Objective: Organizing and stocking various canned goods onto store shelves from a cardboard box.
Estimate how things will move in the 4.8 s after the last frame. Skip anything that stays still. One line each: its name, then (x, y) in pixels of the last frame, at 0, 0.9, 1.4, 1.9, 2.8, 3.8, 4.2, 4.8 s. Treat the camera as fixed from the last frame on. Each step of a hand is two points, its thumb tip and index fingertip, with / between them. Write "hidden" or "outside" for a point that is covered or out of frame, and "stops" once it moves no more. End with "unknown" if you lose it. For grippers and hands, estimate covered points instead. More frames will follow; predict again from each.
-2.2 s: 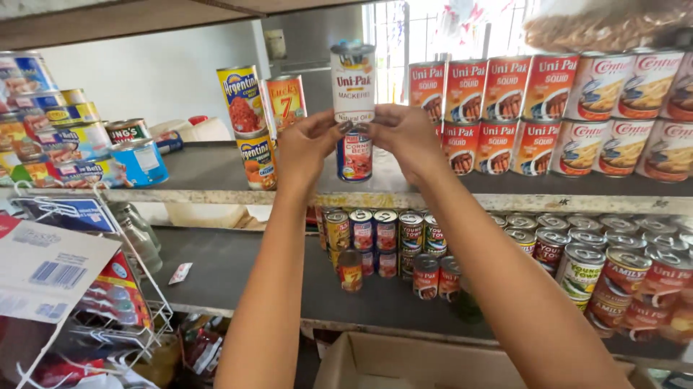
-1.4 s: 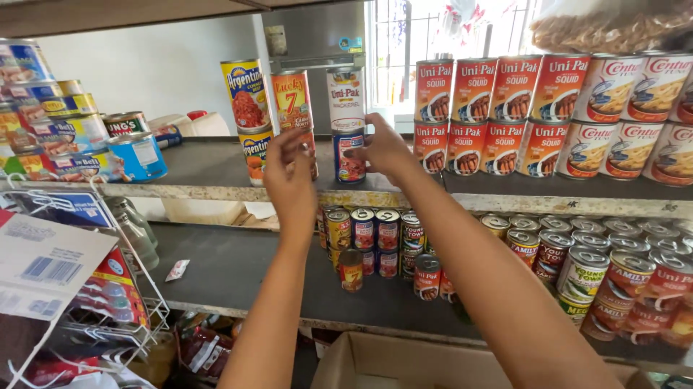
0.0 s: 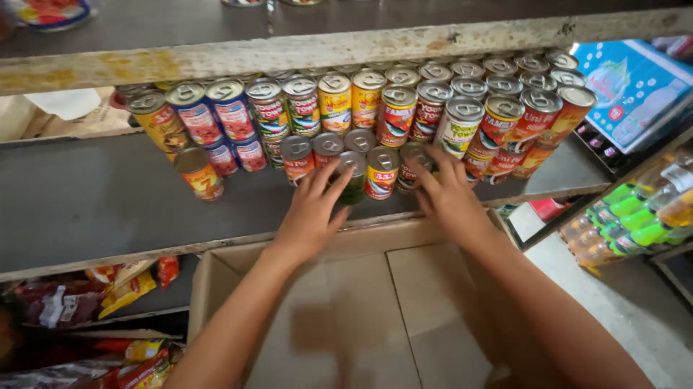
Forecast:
dark green can: (351, 178) (340, 186) (244, 182) (193, 202) stops
yellow and red 555 can: (381, 173) (385, 172) (375, 175) (357, 169) hidden (228, 198) stops
orange Uni-Pak squid can: (298, 160) (298, 160) (298, 160) (298, 160) (294, 158) (311, 124) (302, 129) (300, 136)
orange Uni-Pak squid can: (328, 152) (328, 152) (328, 152) (328, 152) (328, 152) (303, 165) (304, 167) (303, 181)
left hand: (347, 211)/(350, 170) (350, 199)/(335, 174) (258, 183)/(227, 162) (188, 174)/(169, 164) (260, 194)/(241, 163) (302, 178)/(273, 149) (305, 183)/(276, 158) (293, 177)/(274, 156)
right hand: (420, 194)/(411, 158) (393, 207)/(398, 185) (385, 203)/(380, 178) (356, 187)/(362, 163) (284, 178)/(290, 139) (300, 136)/(318, 96) (289, 144)/(308, 105) (305, 170)/(305, 148)

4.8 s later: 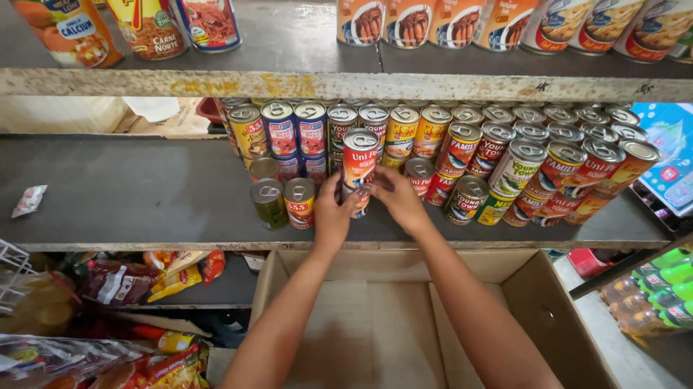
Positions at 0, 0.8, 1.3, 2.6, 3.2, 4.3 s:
orange Uni-Pak squid can: (361, 158) (359, 161) (362, 162) (364, 168) (366, 163) outside
orange Uni-Pak squid can: (356, 199) (359, 203) (360, 204) (362, 209) (364, 204) outside
left hand: (357, 192)/(343, 172) (350, 191)/(344, 170) (359, 194)/(349, 173) (368, 198)/(352, 181) (369, 192)/(352, 171) outside
right hand: (368, 187)/(369, 168) (375, 189)/(370, 173) (363, 208)/(365, 184) (363, 212)/(375, 187) (368, 208)/(372, 178) outside

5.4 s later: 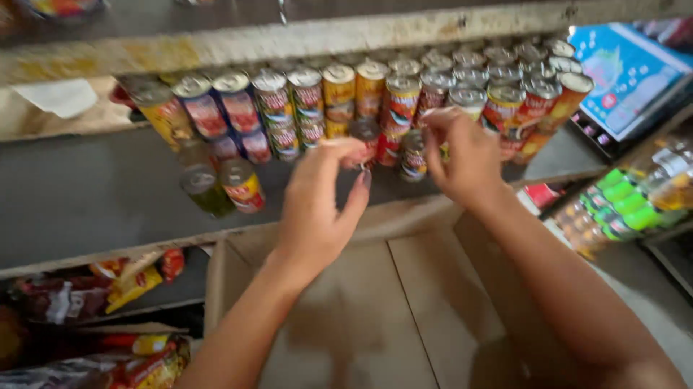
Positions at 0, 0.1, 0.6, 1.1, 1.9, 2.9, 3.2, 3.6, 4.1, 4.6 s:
orange Uni-Pak squid can: (364, 140) (364, 140) (364, 140) (369, 152) (334, 179) (284, 180) stops
red and yellow Family sardines can: (400, 105) (400, 105) (400, 105) (402, 109) (372, 176) (325, 190) (326, 183) (325, 192) (328, 199) (332, 197)
red Family sardines can: (390, 147) (390, 147) (390, 147) (390, 147) (390, 147) (388, 143) (360, 158) (331, 151) (324, 157) (329, 159)
left hand: (366, 192)/(364, 166) (391, 267)/(399, 259) (420, 376)/(444, 382) (378, 157)/(379, 148) (342, 181)/(311, 152) (335, 197)/(327, 173) (340, 192)/(327, 168) (338, 196)/(308, 166) (327, 196)/(306, 169) (328, 207)/(307, 175)
right hand: (427, 136)/(428, 121) (416, 179)/(413, 161) (389, 220)/(389, 193) (403, 129)/(407, 99) (369, 183)/(394, 143) (389, 152)/(394, 133) (355, 164)/(359, 143) (341, 147)/(348, 112) (327, 189)/(333, 147) (334, 201)/(342, 161)

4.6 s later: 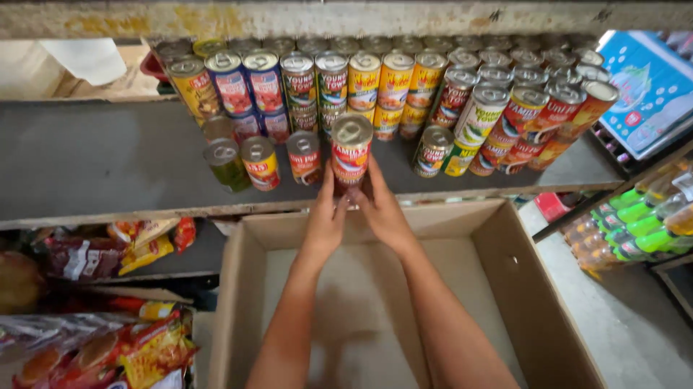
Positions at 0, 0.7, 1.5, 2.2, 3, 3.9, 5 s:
red and yellow Family sardines can: (349, 186) (348, 186) (415, 157) outside outside outside outside
red Family sardines can: (351, 147) (352, 146) (541, 78) outside outside hidden hidden
dark green Young's Town sardines can: (432, 151) (432, 151) (432, 151) (432, 151) (432, 151) (439, 160) (408, 171)
white and green Young's Town mackerel can: (481, 115) (481, 115) (481, 115) (481, 115) (481, 115) (482, 124) (418, 127)
left hand: (345, 195)/(328, 160) (346, 176)/(337, 150) (429, 149)/(417, 109) outside outside (449, 176)/(445, 137) (411, 175)/(397, 142)
right hand: (352, 188)/(363, 150) (349, 176)/(361, 149) (441, 154)/(460, 100) outside outside (492, 137)/(519, 100) (417, 150)/(440, 117)

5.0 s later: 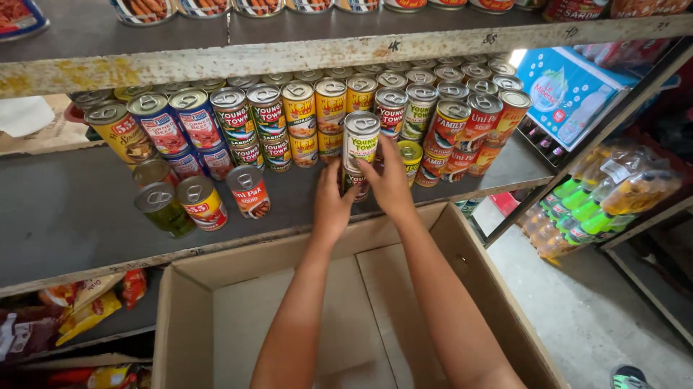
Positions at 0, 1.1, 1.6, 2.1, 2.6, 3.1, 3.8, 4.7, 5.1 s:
dark green Young's Town sardines can: (356, 183) (437, 177) outside outside outside outside outside stops
white and green Young's Town mackerel can: (361, 140) (477, 97) outside outside outside outside hidden hidden hidden
yellow-green Mega sardines can: (408, 161) (408, 161) (408, 161) (408, 161) (408, 161) (408, 161) (419, 163) (237, 147) (232, 159)
left hand: (357, 187)/(339, 157) (435, 186)/(410, 116) outside outside outside outside (427, 179)/(427, 154) (253, 155)/(211, 119) (242, 164)/(209, 134)
right hand: (357, 164)/(372, 130) (442, 173)/(489, 119) outside outside outside outside (466, 153)/(482, 114) (438, 184)/(455, 157) (431, 185)/(457, 175)

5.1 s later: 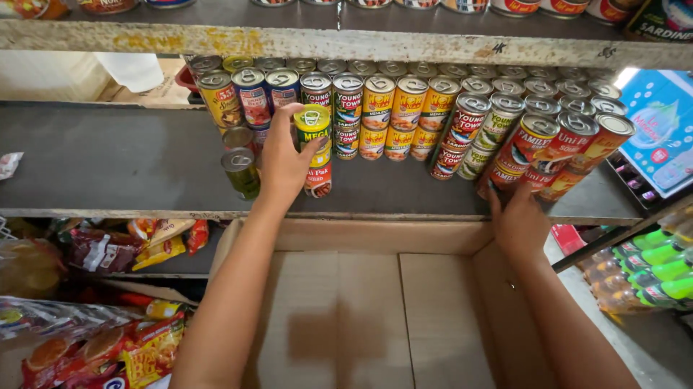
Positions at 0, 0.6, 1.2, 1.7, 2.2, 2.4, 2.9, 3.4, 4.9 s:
yellow-green Mega sardines can: (313, 134) (319, 131) (319, 131) (319, 131) (319, 131) (319, 131) (319, 131) (319, 131) (260, 144)
stack of two Family sardines cans: (520, 158) (517, 152) (453, 163) (465, 156) outside outside outside outside hidden
left hand: (320, 140)/(300, 108) (303, 168)/(282, 129) (386, 185)/(380, 157) (455, 180)/(441, 156) (686, 58)/(633, 21) outside outside (489, 27)/outside (232, 177)/(212, 159)
right hand: (492, 193)/(522, 188) (487, 175)/(520, 187) (431, 194)/(460, 193) (445, 197)/(466, 169) (585, 120)/(665, 52) outside outside (564, 76)/(592, 52) (254, 164)/(273, 139)

